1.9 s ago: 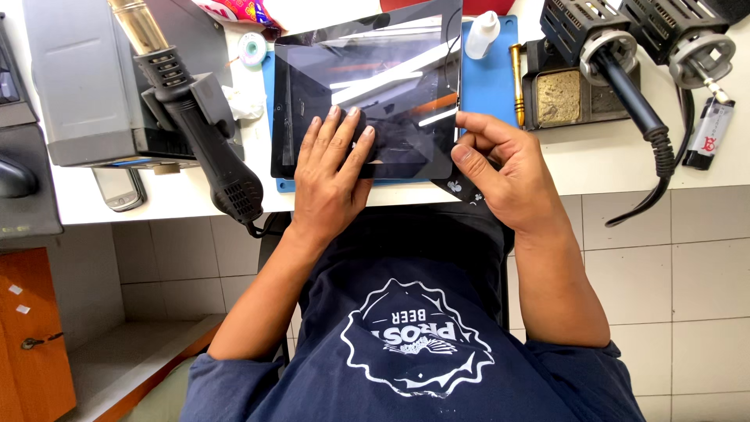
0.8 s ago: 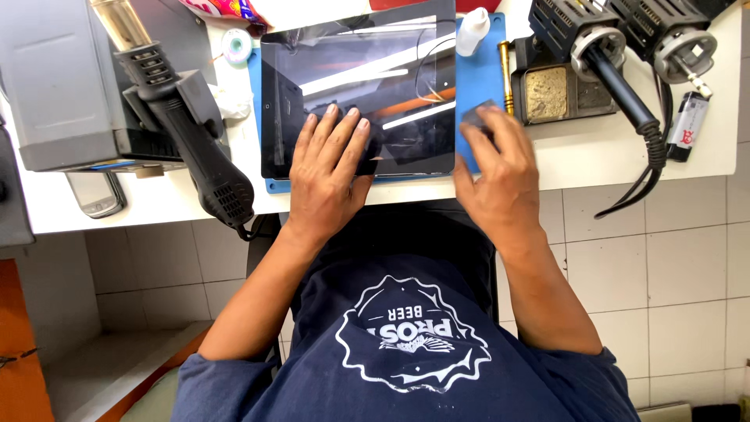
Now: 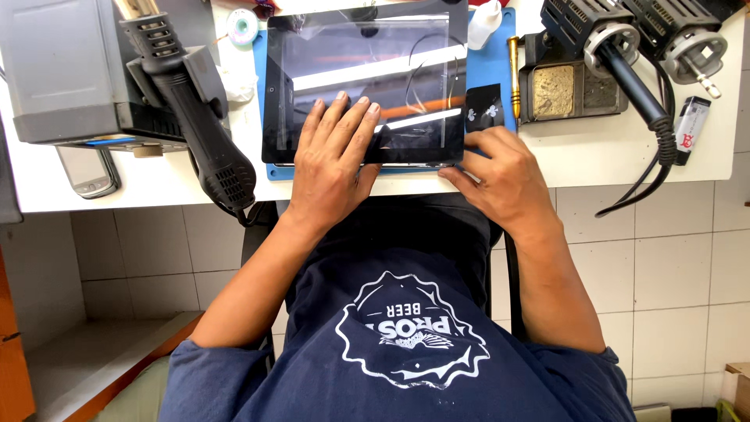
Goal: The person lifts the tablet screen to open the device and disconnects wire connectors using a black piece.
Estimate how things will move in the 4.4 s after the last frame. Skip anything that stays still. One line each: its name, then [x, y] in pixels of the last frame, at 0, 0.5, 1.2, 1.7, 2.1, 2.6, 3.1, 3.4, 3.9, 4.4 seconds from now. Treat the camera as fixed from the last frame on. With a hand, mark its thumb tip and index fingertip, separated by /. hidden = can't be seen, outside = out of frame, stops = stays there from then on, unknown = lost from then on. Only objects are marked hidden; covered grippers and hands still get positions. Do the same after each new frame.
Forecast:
black-bordered tablet touchscreen glass: [364, 87] [363, 85] [357, 82] [352, 79] [360, 68] [359, 58] [376, 55] [379, 42] [372, 27] [377, 33]
metal-backed LCD panel: hidden hidden hidden hidden [395, 122] [395, 110] [393, 101] [363, 90] [357, 85] [366, 102]
tablet body with battery: [364, 91] [363, 91] [357, 90] [356, 97] [366, 107] [365, 107] [364, 99] [358, 96] [357, 90] [364, 106]
left hand: [378, 151]/[380, 107] [381, 149]/[382, 105] [376, 147]/[379, 100] [367, 136]/[374, 107] [373, 119]/[377, 90] [382, 105]/[376, 82] [379, 106]/[379, 84] [389, 95]/[373, 59] [396, 61]/[384, 38] [397, 75]/[379, 53]
right hand: [441, 166]/[459, 164] [448, 161]/[452, 155] [446, 158]/[446, 152] [454, 145]/[456, 137] [456, 137]/[457, 135] [459, 135]/[459, 131] [465, 122]/[465, 120] [468, 112]/[467, 113] [467, 121]/[467, 123] [452, 157]/[454, 154]

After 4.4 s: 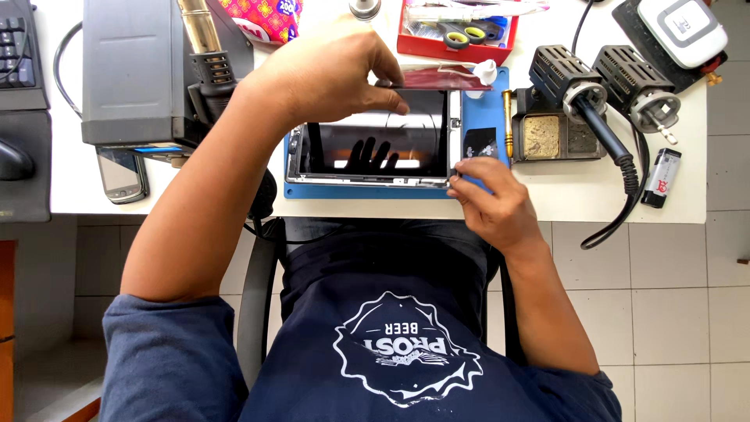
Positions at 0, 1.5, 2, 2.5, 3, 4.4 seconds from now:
black-bordered tablet touchscreen glass: [393, 76] [371, 41] [367, 11] [376, 7] [370, 0] [361, 28]
left hand: [407, 110]/[393, 93] [312, 111]/[284, 72] [306, 90]/[275, 50] [303, 85]/[273, 39] [305, 85]/[274, 40] [305, 88]/[272, 49]
right hand: [451, 185]/[453, 181] [480, 33]/[479, 24] outside outside outside outside/[484, 1]

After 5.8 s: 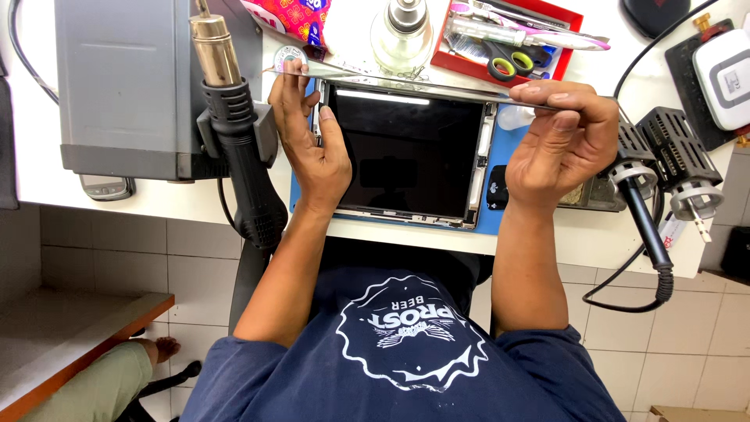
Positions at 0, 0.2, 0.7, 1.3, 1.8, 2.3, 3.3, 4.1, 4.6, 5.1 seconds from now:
black-bordered tablet touchscreen glass: [410, 86] [413, 77] [424, 53] [419, 58] [426, 53] [427, 46] [423, 55] [425, 51] [420, 52] [417, 78]
left hand: [320, 112]/[290, 66] [321, 103]/[288, 61] [322, 98]/[297, 50] [328, 99]/[298, 51] [334, 97]/[299, 48] [339, 98]/[298, 44] [341, 109]/[292, 57] [329, 94]/[301, 56] [326, 101]/[300, 60] [337, 104]/[309, 65]
right hand: [572, 111]/[559, 106] [576, 99]/[557, 88] [590, 54]/[570, 49] [588, 67]/[570, 56] [587, 50]/[564, 42] [586, 38]/[574, 20] [585, 45]/[552, 45] [597, 42]/[580, 35] [577, 39]/[577, 28] [568, 86]/[604, 59]

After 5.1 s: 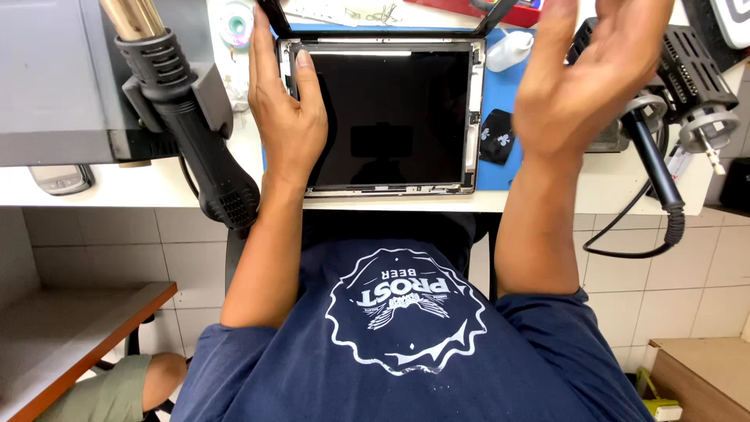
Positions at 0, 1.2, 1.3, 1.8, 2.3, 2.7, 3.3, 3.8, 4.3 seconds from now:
left hand: [298, 56]/[258, 10] [326, 110]/[281, 67] [369, 131]/[330, 80] [393, 130]/[363, 77] [351, 129]/[340, 85] [316, 136]/[292, 97] [304, 140]/[272, 97] [309, 136]/[281, 98] [309, 134]/[285, 96]
right hand: outside [473, 141]/[496, 101] [472, 140]/[498, 98] [471, 131]/[495, 80] [464, 134]/[482, 84] [457, 138]/[493, 91] [488, 129]/[519, 86] [492, 117]/[504, 87] [461, 120]/[479, 104]

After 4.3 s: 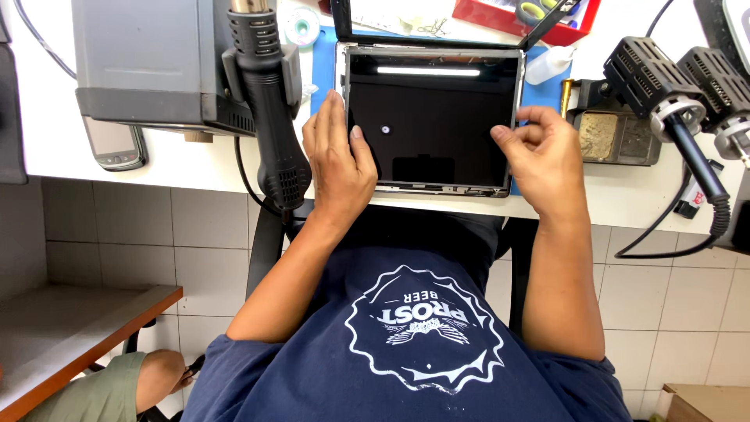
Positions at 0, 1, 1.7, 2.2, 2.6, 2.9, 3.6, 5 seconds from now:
metal-backed LCD panel: [431, 121] [433, 122] [435, 116] [440, 111] [441, 107] [443, 104] [451, 89] [453, 55]
left hand: [356, 130]/[339, 94] [354, 153]/[339, 93] [395, 185]/[315, 97] [386, 165]/[340, 96] [380, 154]/[335, 92] [374, 150]/[321, 84] [359, 130]/[326, 91] [350, 99]/[349, 82]
right hand: [499, 127]/[515, 115] [514, 123]/[518, 104] [526, 111]/[526, 91] [543, 96]/[528, 86] [578, 145]/[530, 98] [533, 161]/[522, 112] [560, 113]/[532, 87] [572, 64]/[543, 58]

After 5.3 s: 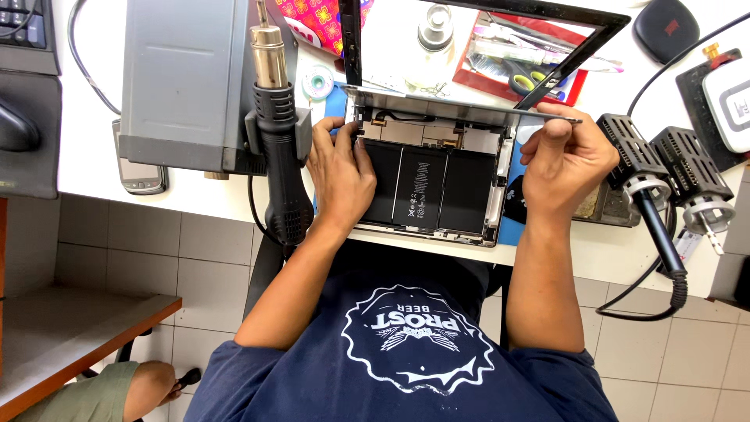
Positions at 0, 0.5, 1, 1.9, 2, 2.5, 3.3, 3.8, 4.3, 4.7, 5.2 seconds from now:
metal-backed LCD panel: [448, 110] [448, 97] [449, 85] [451, 89] [454, 83] [458, 83] [447, 85] [442, 81] [439, 86] [430, 107] [438, 114]
left hand: [358, 145]/[357, 125] [364, 141]/[358, 124] [364, 136]/[361, 116] [354, 125]/[341, 74] [354, 126]/[341, 74] [352, 131]/[345, 71] [362, 121]/[347, 74] [366, 117]/[346, 76] [378, 110]/[345, 73] [366, 104]/[355, 85] [365, 103]/[359, 87]
right hand: [558, 123]/[535, 112] [556, 102]/[540, 104] [549, 84]/[550, 88] [520, 109]/[529, 109] [471, 119]/[473, 115] [390, 124]/[402, 130] [463, 156]/[469, 152] [415, 201]/[436, 168] [424, 199]/[442, 162] [449, 184]/[468, 149] [469, 166]/[485, 142]

